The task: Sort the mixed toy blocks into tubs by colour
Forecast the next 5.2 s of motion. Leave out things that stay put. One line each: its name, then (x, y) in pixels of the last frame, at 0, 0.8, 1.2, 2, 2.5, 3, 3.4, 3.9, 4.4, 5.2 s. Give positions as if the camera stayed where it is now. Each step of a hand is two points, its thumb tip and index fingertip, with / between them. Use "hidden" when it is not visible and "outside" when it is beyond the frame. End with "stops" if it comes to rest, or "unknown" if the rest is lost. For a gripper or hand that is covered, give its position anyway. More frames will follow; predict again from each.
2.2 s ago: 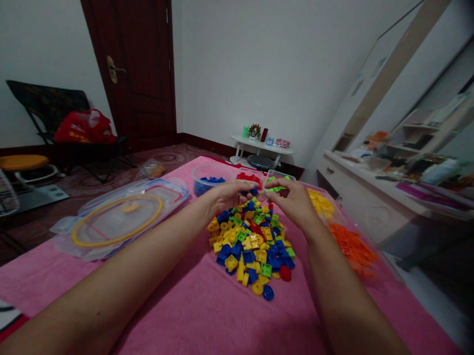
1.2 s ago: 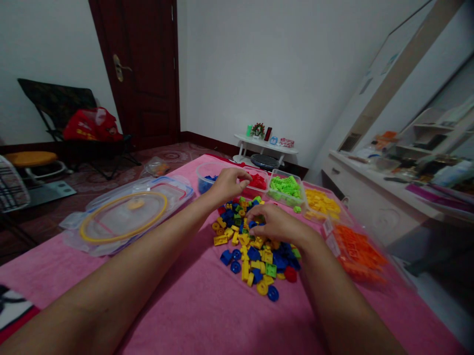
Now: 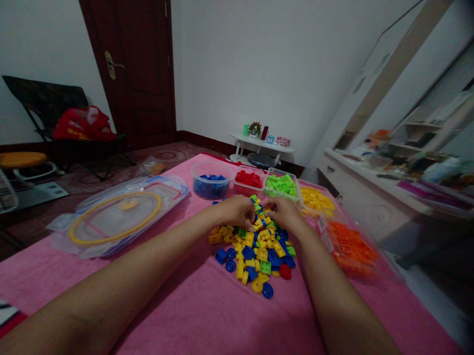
small bunch of yellow blocks: hidden (269, 203) (264, 193) (260, 197) (286, 191) hidden hidden hidden hidden hidden
small green block: (292, 207) (292, 207) (292, 207) (292, 207) (292, 207) (292, 207) (293, 195) (294, 180) hidden hidden
left hand: (253, 231)/(253, 225) (258, 224)/(252, 226) (264, 202)/(260, 205) (258, 195)/(255, 192) (258, 195)/(255, 195) (260, 205)/(261, 204) stops
right hand: (267, 213)/(263, 206) (270, 207)/(265, 198) (260, 199)/(257, 190) (256, 201)/(253, 194) (273, 189)/(273, 191) (304, 189)/(306, 187) (291, 206)/(291, 206) (295, 190)/(297, 185) (319, 268)/(316, 271) (316, 191)/(314, 185)

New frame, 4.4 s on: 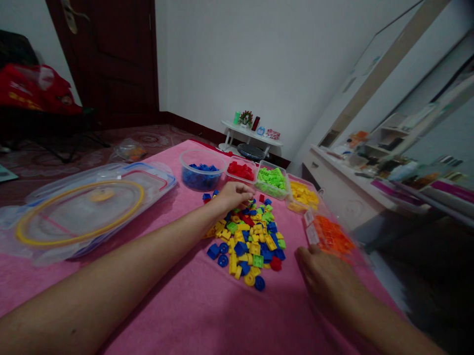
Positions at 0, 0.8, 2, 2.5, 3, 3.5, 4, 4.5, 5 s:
small bunch of yellow blocks: hidden hidden hidden hidden hidden (253, 193) (263, 195) hidden hidden
left hand: (254, 196)/(255, 195) (253, 198)/(253, 197) (232, 206)/(237, 205) (230, 219)/(235, 218) (235, 227)/(235, 225) (255, 182)/(259, 190) (271, 186)/(271, 187) unknown
right hand: (305, 258)/(302, 261) (306, 187)/(305, 181) (243, 204)/(240, 198) (253, 208)/(246, 204) (247, 216)/(239, 213) (260, 189)/(257, 182) (393, 159)/(379, 161) (431, 168)/(418, 170) (285, 192)/(281, 190)

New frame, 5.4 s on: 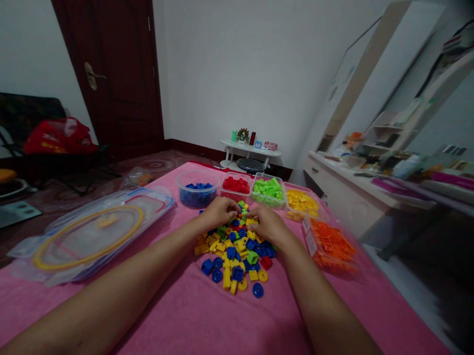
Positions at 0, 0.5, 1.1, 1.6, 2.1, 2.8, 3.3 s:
left hand: (237, 214)/(241, 213) (232, 224)/(235, 225) (230, 230)/(237, 230) (249, 200)/(253, 206) (241, 177)/(242, 181) (238, 198)/(242, 197) (228, 212)/(235, 212)
right hand: (249, 226)/(246, 214) (251, 224)/(248, 226) (258, 226)/(254, 222) (248, 198)/(248, 192) (268, 191)/(265, 188) (255, 211)/(247, 204) (250, 218)/(245, 211)

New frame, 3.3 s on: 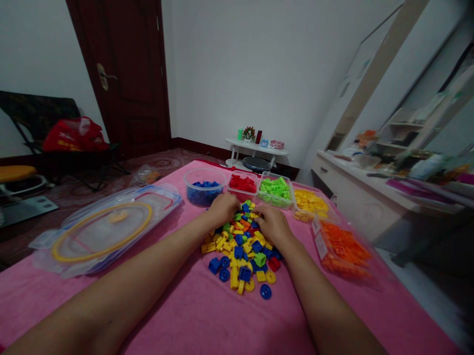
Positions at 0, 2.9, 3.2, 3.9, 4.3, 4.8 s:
left hand: (234, 211)/(241, 211) (256, 209)/(260, 201) (252, 207)/(257, 202) (221, 229)/(232, 227) (231, 227)/(233, 222) (236, 220)/(244, 216)
right hand: (257, 217)/(252, 211) (306, 181)/(311, 183) (300, 183)/(303, 179) (256, 266)/(253, 250) (281, 215)/(278, 213) (269, 226)/(264, 219)

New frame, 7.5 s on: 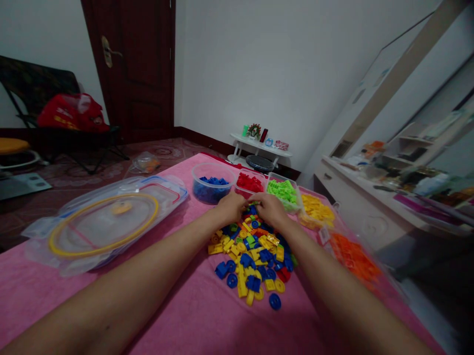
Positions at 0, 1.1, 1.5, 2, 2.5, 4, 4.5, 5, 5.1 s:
small bunch of green blocks: hidden hidden hidden hidden hidden (266, 222) (304, 204) (314, 208) (315, 208)
left hand: (242, 215)/(246, 211) (234, 238)/(240, 229) (231, 233)/(237, 231) (246, 209)/(248, 207) (234, 216)/(236, 212) (274, 213)/(276, 196) (262, 200)/(256, 206) (258, 207)/(253, 212) (257, 209)/(252, 215)
right hand: (257, 205)/(247, 202) (261, 228)/(257, 222) (263, 234)/(261, 226) (262, 227)/(259, 225) (256, 230)/(253, 224) (276, 193)/(265, 202) (308, 190)/(303, 194) (325, 181)/(313, 186) (311, 182)/(302, 186)

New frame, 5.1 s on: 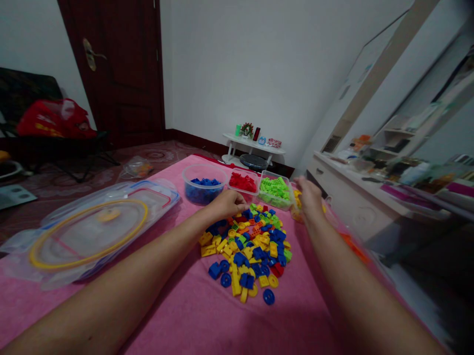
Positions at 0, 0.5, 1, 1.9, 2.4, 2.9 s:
left hand: (249, 208)/(245, 213) (243, 216)/(239, 218) (254, 227)/(256, 217) stops
right hand: (300, 178)/(293, 182) (271, 248)/(258, 239) (301, 196)/(301, 189) (307, 198)/(307, 195) (309, 210)/(310, 210) (305, 212)/(300, 210)

